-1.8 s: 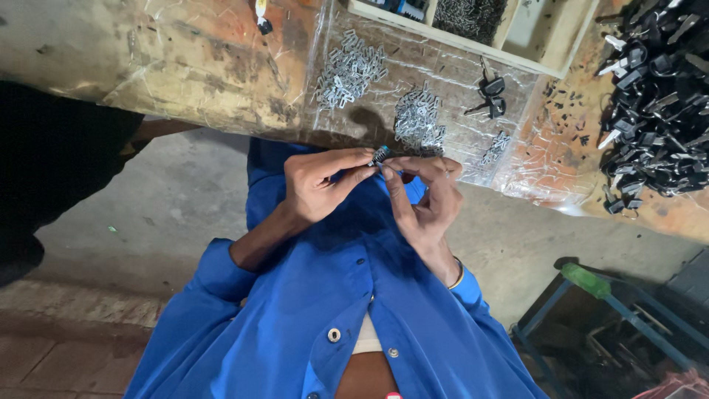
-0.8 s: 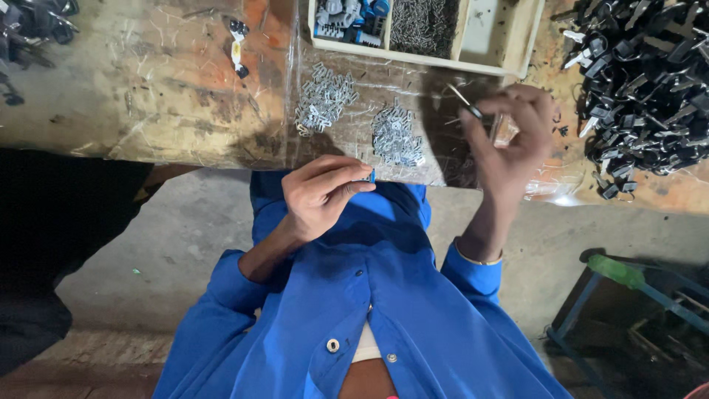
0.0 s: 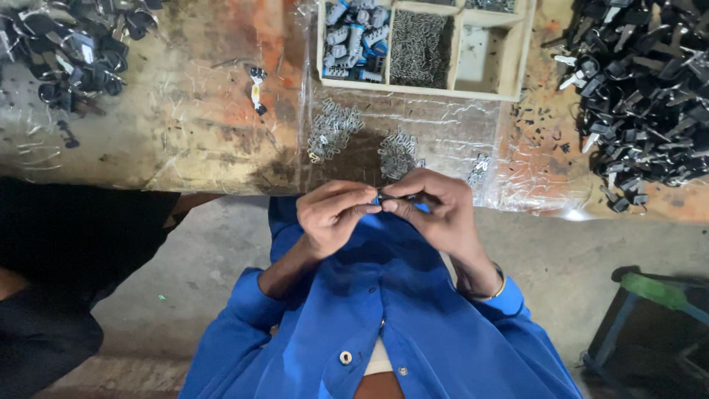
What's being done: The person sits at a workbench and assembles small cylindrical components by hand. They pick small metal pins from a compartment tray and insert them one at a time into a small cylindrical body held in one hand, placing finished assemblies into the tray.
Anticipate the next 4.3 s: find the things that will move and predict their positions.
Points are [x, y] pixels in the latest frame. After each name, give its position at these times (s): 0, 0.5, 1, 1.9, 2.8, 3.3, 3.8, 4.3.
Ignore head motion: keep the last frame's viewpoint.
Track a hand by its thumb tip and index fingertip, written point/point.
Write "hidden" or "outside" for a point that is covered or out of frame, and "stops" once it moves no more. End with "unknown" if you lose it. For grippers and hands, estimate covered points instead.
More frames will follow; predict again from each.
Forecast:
small metal lock cylinder with blue cap: hidden hidden hidden hidden [366, 85] [364, 48] [360, 34] [359, 43]
left hand: [369, 200]/[366, 191] [392, 234]/[382, 212] [349, 363]/[372, 346] [379, 219]/[381, 198] [368, 93]/[366, 75] [357, 61]/[359, 39] [352, 48]/[352, 26] [351, 60]/[353, 43]
right hand: [388, 207]/[390, 194] outside outside [582, 154]/[595, 171] [419, 108]/[424, 98] [388, 57]/[387, 43] [382, 42]/[388, 36] [372, 40]/[372, 38]

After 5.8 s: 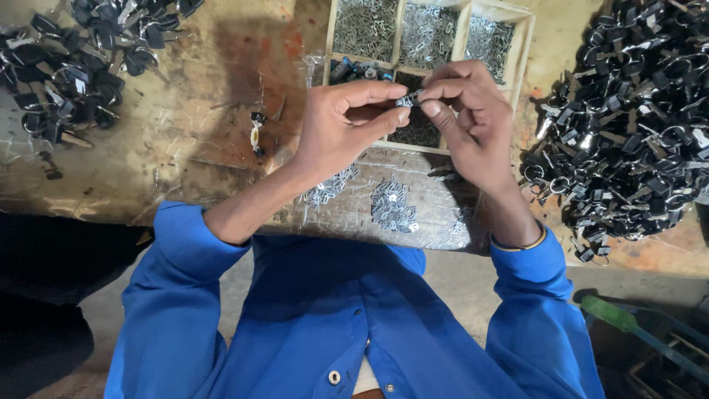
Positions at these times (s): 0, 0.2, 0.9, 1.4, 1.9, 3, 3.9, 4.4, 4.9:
left hand: [399, 114]/[404, 88] [400, 117]/[401, 93] [397, 118]/[400, 97] [397, 118]/[399, 100] [396, 116]/[400, 97] [394, 110]/[398, 85] [388, 115]/[391, 99] stops
right hand: [424, 105]/[426, 97] [420, 104]/[418, 95] [414, 104]/[416, 93] [409, 108]/[411, 97] [416, 106]/[415, 99] [426, 89]/[438, 90] [415, 111]/[410, 97] [400, 115]/[403, 97] [423, 88]/[429, 82]

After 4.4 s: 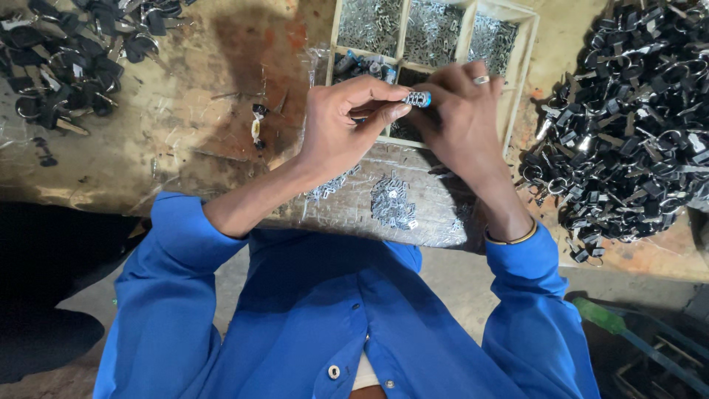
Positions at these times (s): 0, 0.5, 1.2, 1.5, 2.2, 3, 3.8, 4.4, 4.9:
small metal lock cylinder with blue cap: [417, 99] [416, 98] [415, 101] [413, 104] [419, 110] [418, 106] [417, 112] [418, 113] [416, 117]
left hand: [399, 107]/[403, 95] [401, 107]/[404, 94] [402, 110]/[404, 98] [403, 111]/[405, 98] [404, 117]/[404, 107] [401, 114]/[404, 103] [405, 119]/[404, 108] stops
right hand: [412, 113]/[416, 94] [438, 86]/[445, 80] [429, 91]/[429, 86] [422, 101]/[431, 92] [430, 103]/[423, 101] [433, 93]/[453, 89] [426, 106]/[423, 99] [441, 113]/[443, 99] [450, 195]/[454, 186]

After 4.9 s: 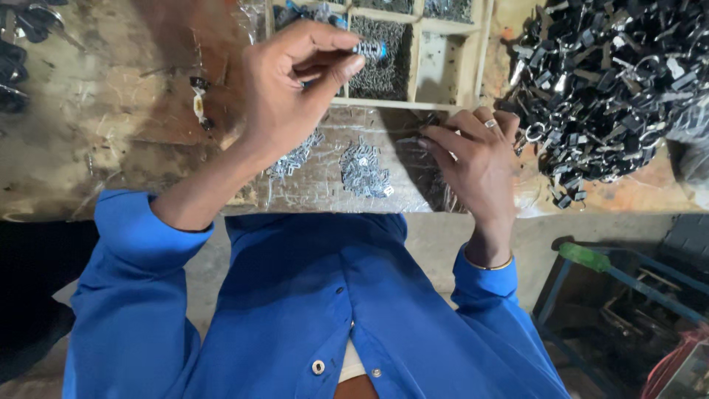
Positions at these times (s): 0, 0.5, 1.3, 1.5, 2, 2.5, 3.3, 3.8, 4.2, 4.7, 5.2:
small metal lock cylinder with blue cap: [370, 50] [347, 156] [349, 222] [346, 224] [345, 226] [330, 226] [328, 228] [297, 230] [274, 227] [309, 224] [316, 227]
left hand: [356, 60]/[354, 41] [333, 163]/[328, 145] [342, 235]/[338, 218] [341, 234]/[338, 219] [337, 237]/[336, 227] [324, 238]/[319, 226] [322, 239]/[316, 227] [294, 241]/[288, 232] [272, 238]/[261, 230] [302, 237]/[297, 226] [306, 240]/[304, 230]
right hand: [424, 144]/[427, 133] [405, 220]/[422, 196] [389, 232]/[398, 227] [372, 233]/[374, 228] [355, 240]/[354, 228] [354, 234]/[364, 219] [339, 238]/[345, 234] [310, 238]/[302, 223] [302, 253]/[296, 246] [321, 234]/[321, 220] [320, 241]/[330, 228]

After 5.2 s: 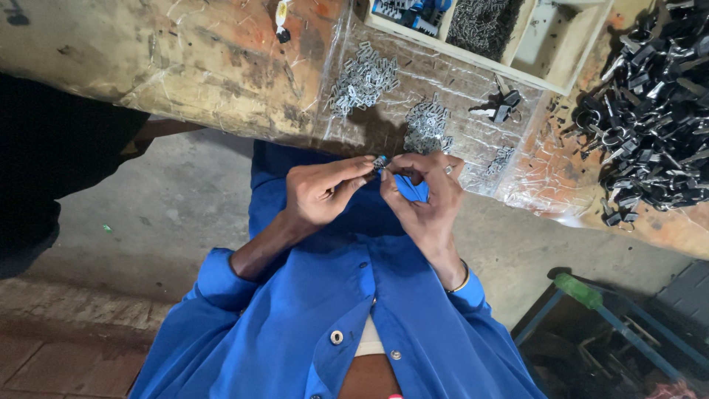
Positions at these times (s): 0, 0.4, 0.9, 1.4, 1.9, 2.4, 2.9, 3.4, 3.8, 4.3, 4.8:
small metal lock cylinder with blue cap: [379, 163] [382, 174] [380, 170] [393, 180] [397, 179] [397, 179] [403, 184] [401, 177] [402, 179] [404, 202] [397, 190]
pair of black-headed keys on a ring: [502, 104] [502, 104] [502, 104] [502, 104] [502, 104] [502, 104] [502, 104] [502, 104] [502, 104] [502, 104] [509, 190]
left hand: [363, 175]/[367, 163] [371, 182]/[372, 172] [371, 182]/[370, 166] [374, 191]/[384, 186] [388, 189]/[386, 174] [385, 188]/[389, 174] [390, 191]/[393, 180] [390, 187]/[391, 174] [389, 188]/[392, 175] [388, 214]/[405, 210] [393, 188]/[399, 177]
right hand: [382, 177]/[399, 164] [400, 178]/[407, 164] [409, 180]/[412, 174] [398, 199]/[407, 197] [453, 190]/[458, 190] [404, 192]/[416, 193] [464, 184]/[471, 176] [454, 202]/[456, 201] [404, 195]/[415, 186] [397, 222]/[412, 208] [507, 196]/[529, 185]

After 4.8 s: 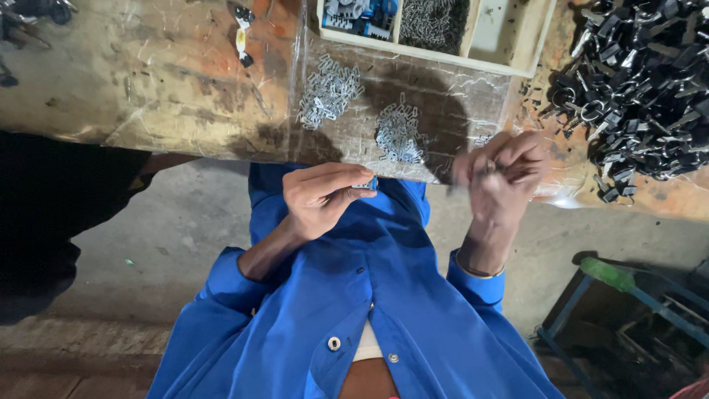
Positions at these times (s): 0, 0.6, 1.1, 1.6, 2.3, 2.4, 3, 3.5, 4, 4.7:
pair of black-headed keys on a ring: [485, 172] [413, 181] hidden hidden hidden hidden hidden hidden hidden hidden
left hand: [364, 183]/[366, 171] [377, 188]/[375, 174] [384, 186]/[377, 165] [378, 176]/[375, 151] outside outside outside outside outside outside
right hand: [470, 174]/[490, 161] [403, 191]/[401, 178] unknown

